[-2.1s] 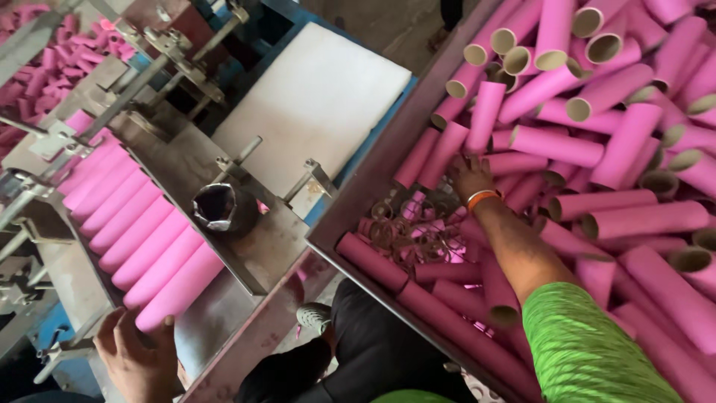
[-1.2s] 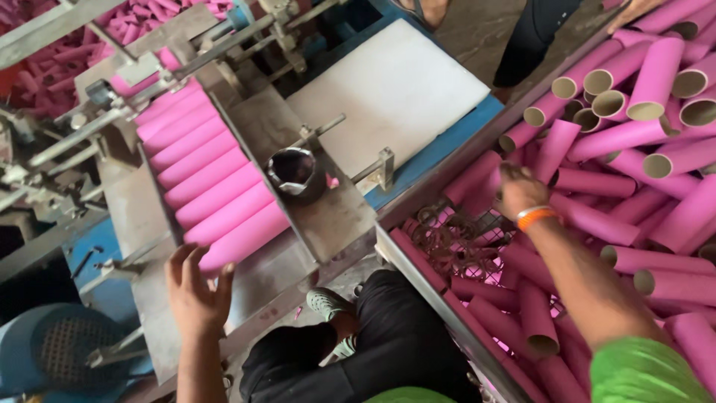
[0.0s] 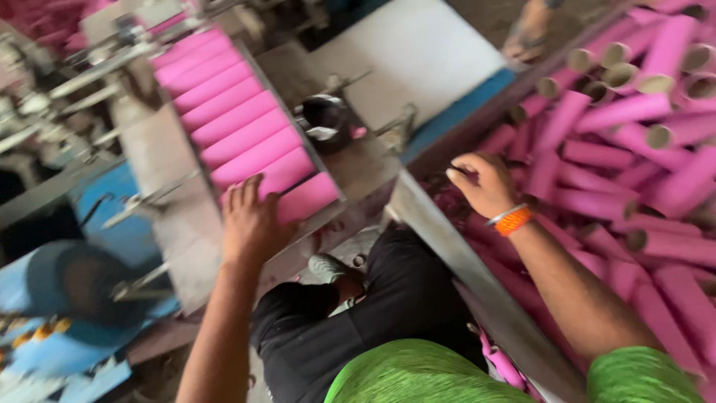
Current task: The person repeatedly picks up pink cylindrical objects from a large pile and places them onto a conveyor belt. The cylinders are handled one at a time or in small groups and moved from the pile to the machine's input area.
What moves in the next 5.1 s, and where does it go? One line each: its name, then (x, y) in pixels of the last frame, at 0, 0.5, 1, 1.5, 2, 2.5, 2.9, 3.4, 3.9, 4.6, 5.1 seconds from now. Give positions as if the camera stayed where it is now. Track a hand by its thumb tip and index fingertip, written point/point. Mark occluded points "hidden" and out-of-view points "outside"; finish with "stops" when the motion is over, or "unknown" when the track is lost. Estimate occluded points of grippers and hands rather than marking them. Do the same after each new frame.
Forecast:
pair of pink tubes: (291, 188) (273, 194) (266, 176) (270, 171) (244, 110) stops
pink cardboard tube: hidden (546, 189) (519, 161) (483, 202) (533, 189) (307, 189) (298, 175) (270, 173) (265, 137) stops
pink cardboard tube: hidden hidden hidden hidden (568, 128) (396, 194) (368, 207) (301, 197) (278, 179) (278, 172) (271, 163)
pair of pink tubes: hidden hidden hidden hidden hidden hidden hidden hidden hidden (470, 214) (499, 204)
left hand: (299, 225)/(276, 191) (274, 202)/(244, 185) (277, 203)/(246, 187) (277, 203)/(250, 183) (339, 228)/(310, 186) (301, 224)/(293, 173) (305, 197)/(286, 162) (291, 226)/(276, 191) (272, 208)/(250, 188) (269, 199)/(248, 189) (276, 210)/(254, 194)
right hand: (452, 175)/(459, 168) (534, 222)/(556, 198) (538, 186)/(542, 179) (511, 216)/(516, 206) (555, 165)/(556, 144) (439, 174)/(428, 166) (401, 177)/(393, 170) (442, 178)/(438, 168) (595, 229)/(615, 211) (508, 197)/(500, 190) (533, 188)/(531, 177)

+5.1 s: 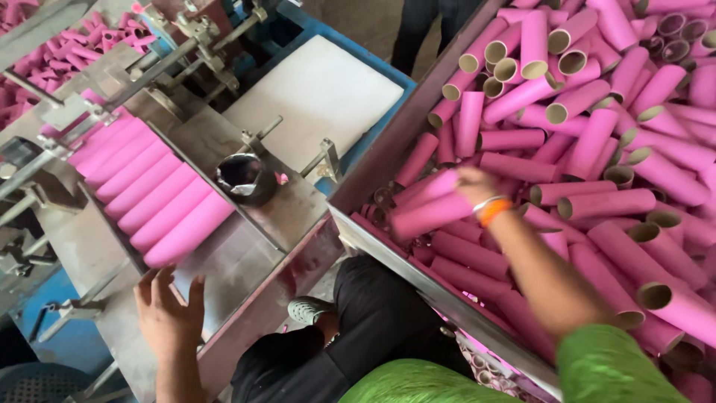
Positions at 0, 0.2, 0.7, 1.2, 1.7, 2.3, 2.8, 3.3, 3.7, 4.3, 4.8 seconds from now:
pink cardboard tube: (189, 231) (186, 216) (186, 216) (186, 216) (186, 216) hidden hidden hidden hidden hidden hidden
pair of pink tubes: (432, 205) (454, 145) (243, 245) (224, 247) (206, 229) (199, 227) (169, 198) stops
pair of pink tubes: hidden hidden hidden hidden hidden (461, 160) (258, 225) (228, 245) (206, 253) (200, 237) (201, 230)
left hand: (201, 277)/(173, 268) (202, 274)/(174, 262) (247, 286)/(211, 253) (235, 282)/(205, 247) (230, 272)/(194, 248) (220, 272)/(181, 256) (231, 284)/(187, 257) (232, 282)/(204, 262) (226, 279)/(188, 256) (222, 278)/(175, 254) (215, 279)/(170, 260)
right hand: (452, 183)/(448, 174) (483, 130)/(487, 111) (243, 214)/(243, 207) (457, 213)/(456, 199) (404, 223)/(406, 221) (485, 131)/(479, 122) (267, 196)/(264, 184) (424, 174)/(430, 163) (485, 213)/(486, 187) (478, 200)/(481, 184) (509, 178)/(503, 173)

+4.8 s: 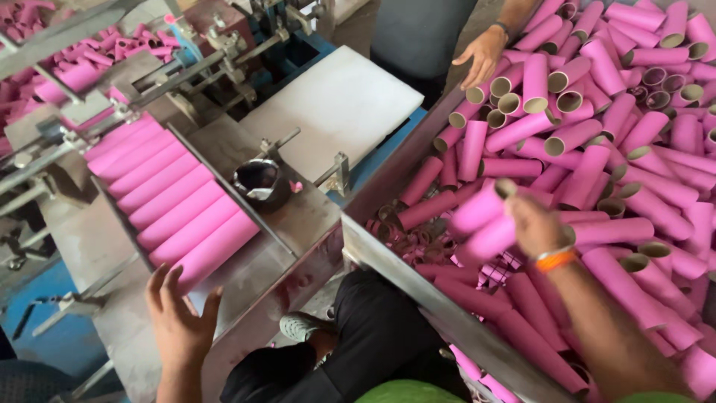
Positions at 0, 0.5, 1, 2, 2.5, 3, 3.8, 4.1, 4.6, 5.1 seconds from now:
pair of pink tubes: (205, 240) (203, 234) (164, 205) (164, 205) (164, 205) (164, 205) (164, 205) (164, 205) hidden hidden
pair of pink tubes: (488, 224) (318, 201) (248, 255) (204, 263) (198, 240) (199, 242) (171, 217) stops
pair of pink tubes: hidden hidden hidden hidden hidden hidden (302, 209) (231, 253) (224, 263) (214, 254)
left hand: (219, 290)/(177, 268) (224, 295)/(183, 270) (250, 298)/(218, 274) (211, 288)/(187, 281) (217, 284)/(191, 267) (213, 280)/(185, 267) (207, 293)/(178, 280) (241, 301)/(206, 272) (228, 303)/(197, 272) (221, 285)/(179, 269)
right hand: (512, 208)/(506, 203) (342, 174)/(342, 155) (315, 216)/(317, 203) (487, 240)/(485, 234) (404, 274)/(397, 270) (443, 248)/(436, 245) (328, 179)/(325, 169) (246, 221)/(246, 214) (439, 197)/(438, 190) (463, 254)/(456, 235)

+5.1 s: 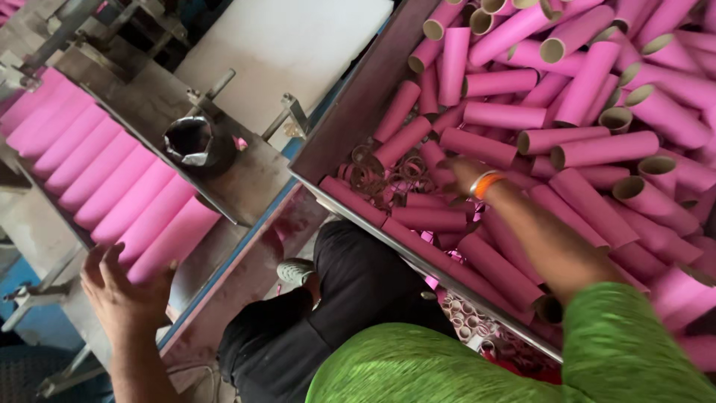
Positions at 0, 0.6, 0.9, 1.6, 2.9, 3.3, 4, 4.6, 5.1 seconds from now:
pair of pink tubes: (162, 232) (152, 219) (152, 217) (115, 217) (95, 180) (95, 180) (95, 180) (95, 180) hidden
pair of pink tubes: hidden hidden hidden (382, 98) (166, 225) (155, 208) (146, 220) (103, 221) (105, 177)
pair of pink tubes: hidden hidden hidden hidden hidden hidden hidden (270, 112) (183, 223)
left hand: (177, 261)/(125, 253) (170, 269)/(124, 257) (168, 266)/(121, 256) (156, 268)/(109, 253) (195, 245)/(168, 223) (175, 243)/(135, 230) (175, 253)/(131, 240) (145, 268)/(103, 249) (204, 258)/(162, 234)
right hand: (444, 189)/(436, 169) (412, 217)/(412, 199) (448, 189)/(446, 179) (417, 95)/(404, 85) (466, 166)/(465, 157) (420, 175)/(411, 158) (453, 191)/(449, 187) (311, 85)/(308, 72) (239, 164)/(239, 148)

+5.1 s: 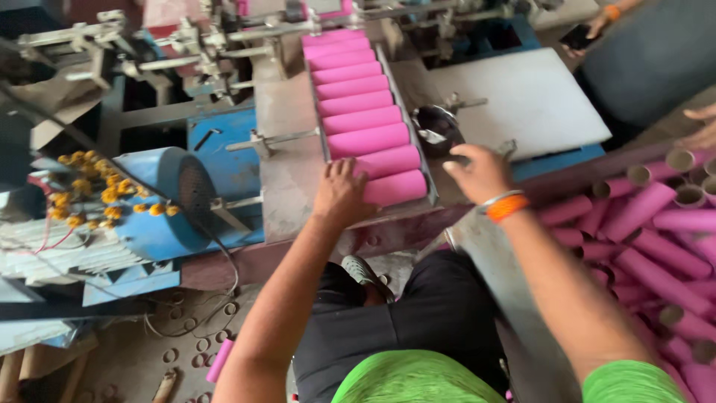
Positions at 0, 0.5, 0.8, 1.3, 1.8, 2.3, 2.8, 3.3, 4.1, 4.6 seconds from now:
pair of pink tubes: (386, 176) (374, 173) (367, 165) (365, 158) (370, 154) (363, 135) (353, 128) (359, 106) stops
pair of pink tubes: hidden hidden hidden hidden hidden outside (486, 176) (383, 179) (359, 169) (365, 163)
left hand: (376, 209)/(364, 172) (375, 199)/(372, 162) (365, 178)/(350, 158) (365, 183)/(351, 160) (368, 184)/(356, 158) (377, 184)/(364, 155) (370, 173)/(349, 138) (349, 180)/(356, 151) (367, 188)/(366, 173) (379, 184)/(377, 157)
right hand: (450, 168)/(457, 157) (613, 313)/(620, 310) (625, 344)/(627, 339) (607, 370)/(608, 357) (619, 383)/(627, 382) (686, 353)/(693, 348) (522, 143)/(533, 113) (413, 154)/(419, 143) (545, 231)/(555, 220) (629, 367)/(631, 350)

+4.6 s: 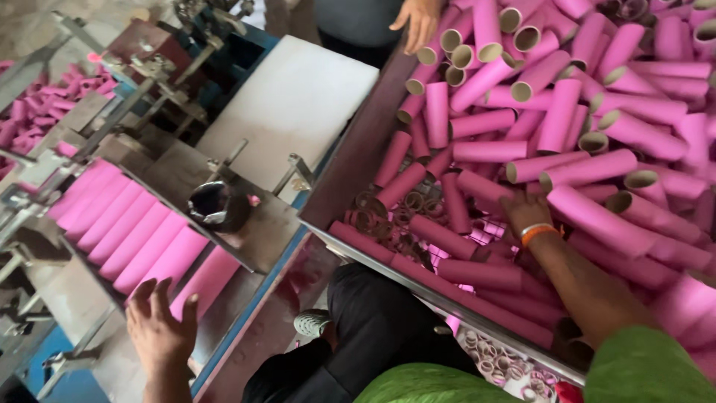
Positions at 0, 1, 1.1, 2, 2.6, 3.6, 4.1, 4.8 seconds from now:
pair of pink tubes: (190, 272) (157, 265) (157, 261) (108, 245) stops
pair of pink tubes: hidden (458, 240) (452, 234) (304, 181) (189, 270) (151, 265) (149, 268) (134, 260)
pair of pink tubes: hidden hidden hidden hidden hidden (407, 222) (402, 197) (190, 298)
left hand: (197, 296)/(169, 279) (171, 301)/(137, 292) (174, 300)/(140, 291) (151, 316)/(111, 299) (203, 306)/(165, 286) (160, 304)/(122, 305) (161, 305)/(124, 302) (196, 334)/(155, 306)
right hand: (513, 221)/(505, 206) (482, 234)/(481, 237) (470, 228)/(471, 233) (325, 181)/(319, 142) (295, 220)/(295, 202) (407, 240)/(404, 234) (407, 190)/(406, 186) (236, 253)/(212, 257)

